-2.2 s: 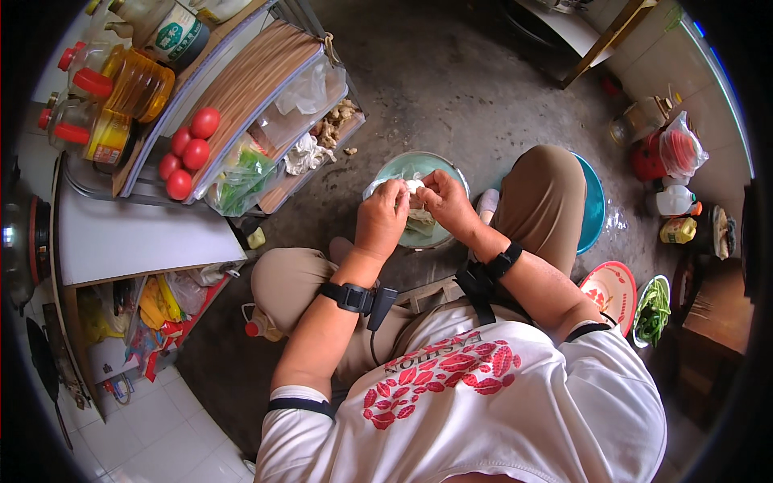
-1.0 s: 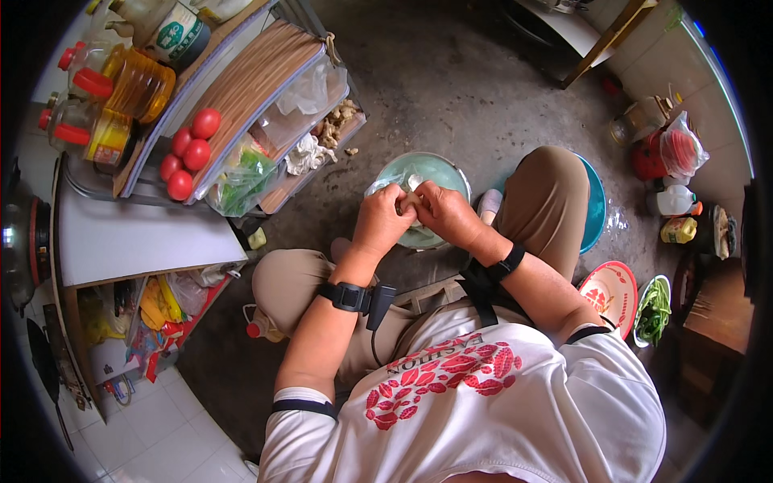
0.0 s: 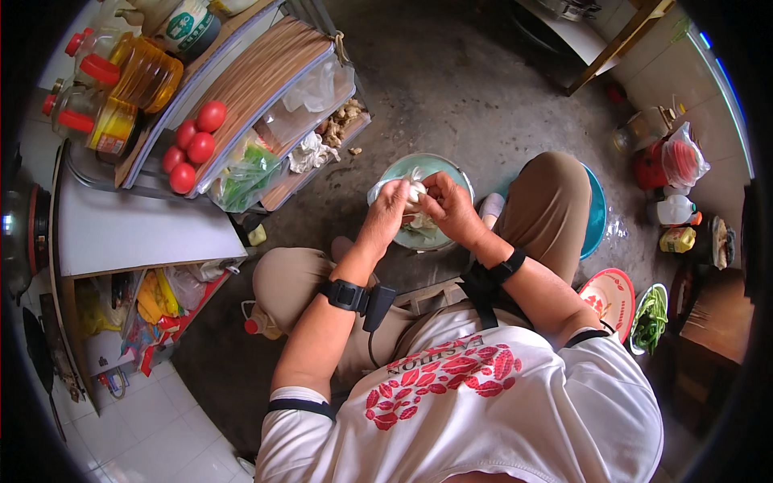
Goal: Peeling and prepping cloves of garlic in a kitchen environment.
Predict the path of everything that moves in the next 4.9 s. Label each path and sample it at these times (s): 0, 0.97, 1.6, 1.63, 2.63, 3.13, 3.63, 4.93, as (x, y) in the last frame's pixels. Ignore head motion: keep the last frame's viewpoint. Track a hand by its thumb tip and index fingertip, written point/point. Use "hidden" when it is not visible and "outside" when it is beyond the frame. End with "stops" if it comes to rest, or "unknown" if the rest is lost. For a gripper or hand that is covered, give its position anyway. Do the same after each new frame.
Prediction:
left hand: (401, 182)/(413, 189) (393, 180)/(412, 196) (396, 182)/(418, 191) (399, 183)/(420, 193) (381, 175)/(405, 177) (402, 182)/(416, 181) (408, 187)/(414, 190) (412, 213)/(402, 194)
right hand: (419, 196)/(422, 189) (432, 183)/(420, 190) (410, 209)/(411, 192) (408, 211)/(411, 194) (441, 171)/(436, 175) (422, 183)/(421, 186) (413, 204)/(411, 186) (419, 207)/(412, 194)

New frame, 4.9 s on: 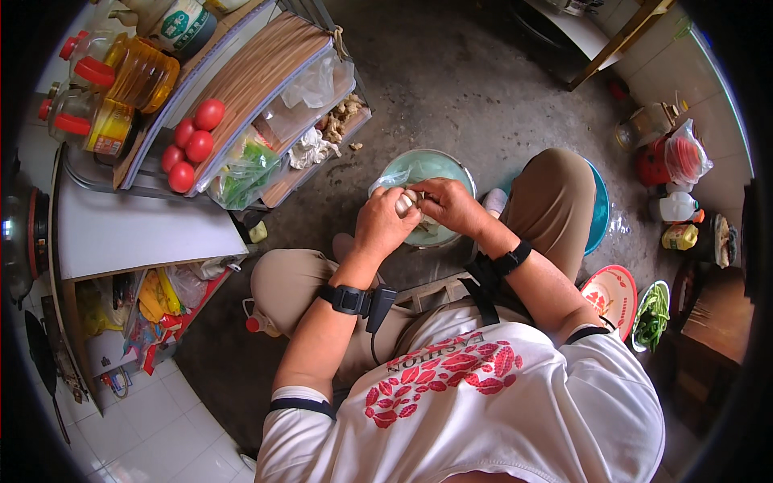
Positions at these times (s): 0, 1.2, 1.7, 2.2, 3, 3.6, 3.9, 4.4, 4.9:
white garlic bulb: (406, 203) (414, 198) (403, 199) (401, 198) (411, 199) (420, 201) (422, 207) (400, 192) (403, 198)
left hand: (413, 209)/(403, 191) (416, 204)/(415, 185) (411, 204)/(405, 185) (408, 202)/(402, 184) (413, 210)/(406, 169) (415, 210)/(426, 190) (423, 211)/(424, 196) (406, 197)/(404, 184) (402, 191)/(405, 185)
right hand: (421, 203)/(413, 190) (429, 191)/(433, 187) (419, 200)/(418, 188) (423, 198)/(425, 193) (424, 186)/(425, 191) (428, 186)/(425, 192) (429, 179)/(429, 183) (420, 184)/(424, 184) (423, 189)/(418, 187)

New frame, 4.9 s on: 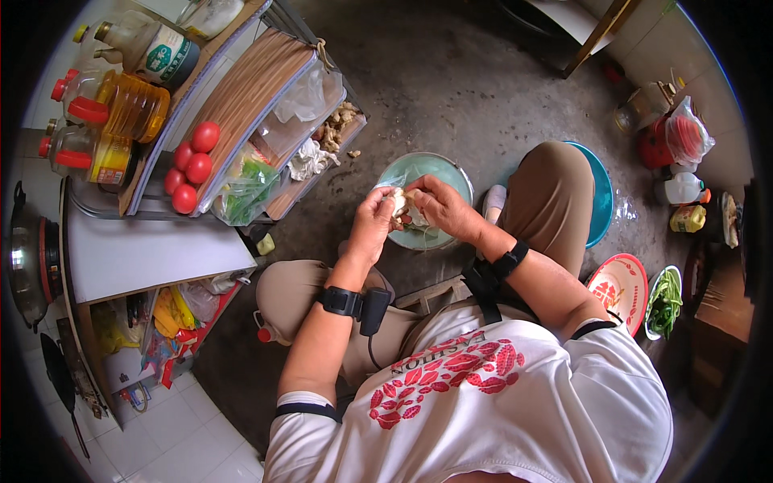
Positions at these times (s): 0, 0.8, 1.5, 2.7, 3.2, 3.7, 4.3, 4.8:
white garlic bulb: (397, 204) (398, 206) (403, 212) (387, 196) (392, 196) (357, 201) (320, 220) (307, 232)
handful of garlic cloves: hidden hidden (423, 201) (465, 175) (453, 194) hidden hidden hidden
pale green lined waste bucket: (424, 199) (424, 199) (424, 199) (424, 199) (424, 199) (424, 201) (420, 200) (348, 193)
left hand: (395, 197)/(399, 191) (391, 196)/(402, 195) (396, 199)/(410, 205) (374, 185)/(395, 187) (389, 191)/(400, 188) (349, 189)/(355, 192) (311, 214)/(314, 209) (296, 225)/(298, 219)
right hand: (416, 194)/(411, 193) (425, 178)/(423, 182) (419, 183)/(419, 190) (466, 148)/(455, 157) (443, 165)/(442, 177) (466, 185)/(469, 193) (459, 219)/(466, 227) (388, 194)/(394, 201)

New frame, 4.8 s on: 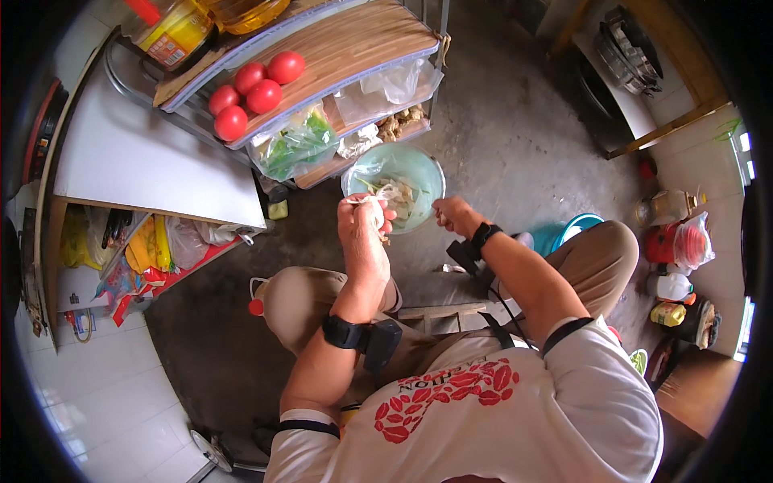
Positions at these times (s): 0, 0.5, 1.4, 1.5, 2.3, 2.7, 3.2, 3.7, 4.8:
white garlic bulb: (376, 213) (375, 215) (395, 206) (388, 206) (378, 216) (357, 220) (305, 238) (287, 239) (322, 238)
blue plastic basin with rag: (574, 234) (574, 234) (574, 234) (574, 234) (574, 234) (574, 234) (584, 256) (601, 263) (599, 258)
scrap of garlic skin: (448, 268) (448, 268) (468, 144) (445, 160) hidden hidden hidden hidden hidden
left hand: (368, 202)/(369, 196) (366, 205)/(369, 198) (388, 195)/(392, 191) (381, 195)/(384, 190) (378, 197)/(379, 196) (351, 203)/(355, 197) (296, 222)/(300, 213) (281, 229)/(284, 217) (319, 260)/(322, 245)
right hand: (432, 203)/(437, 212) (468, 246)/(466, 246) (465, 168)/(464, 164) (440, 174)/(436, 167) (609, 261)/(613, 250) (531, 288)/(529, 290) (560, 286)/(557, 288) (609, 286)/(606, 287) (540, 174)/(546, 192)

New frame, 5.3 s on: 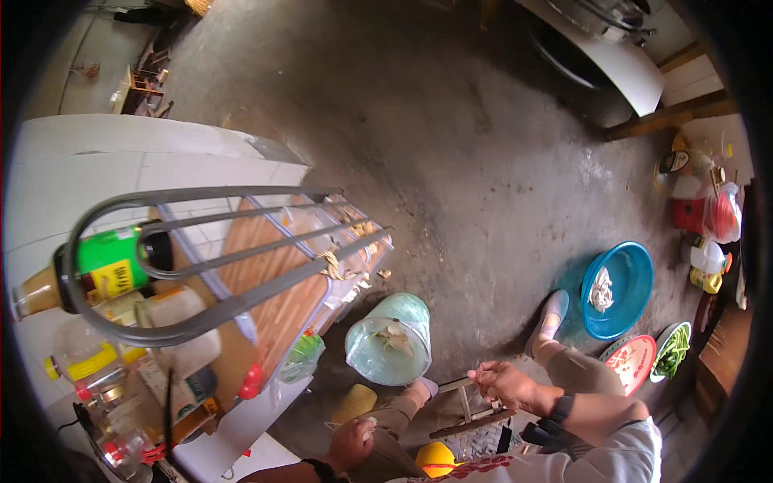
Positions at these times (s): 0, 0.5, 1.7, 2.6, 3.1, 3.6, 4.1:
white garlic bulb: hidden hidden hidden (63, 70) (94, 142) hidden hidden
handful of garlic cloves: hidden hidden hidden hidden hidden (100, 66) (119, 75)
left hand: (372, 437)/(370, 424) (405, 440)/(405, 425) unknown
right hand: (472, 371)/(479, 383) (547, 424)/(551, 420) unknown

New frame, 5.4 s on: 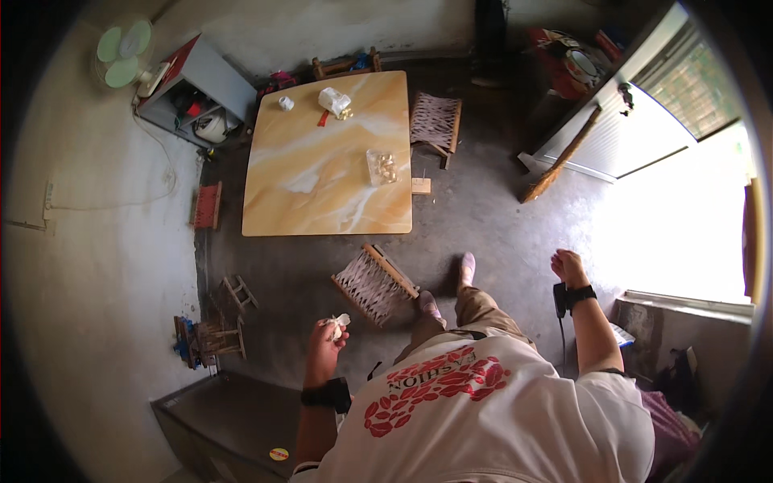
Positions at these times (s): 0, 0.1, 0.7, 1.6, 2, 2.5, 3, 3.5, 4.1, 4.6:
white garlic bulb: (337, 327) (343, 319) (462, 301) (634, 307) (650, 298) (651, 306) (653, 308) (657, 305) (659, 306) (680, 314)
left hand: (329, 325)/(334, 323) (340, 315)/(344, 313) (470, 295)/(469, 289) (636, 308)/(635, 305) (654, 292)/(650, 298) (655, 298)/(652, 305) (657, 299)/(654, 305) (661, 297)/(658, 302) (662, 298)/(660, 304) (682, 315)/(681, 310)
right hand: (557, 248)/(554, 249) (575, 267)/(572, 268) (625, 373)/(626, 366) (703, 394)/(705, 394) unknown

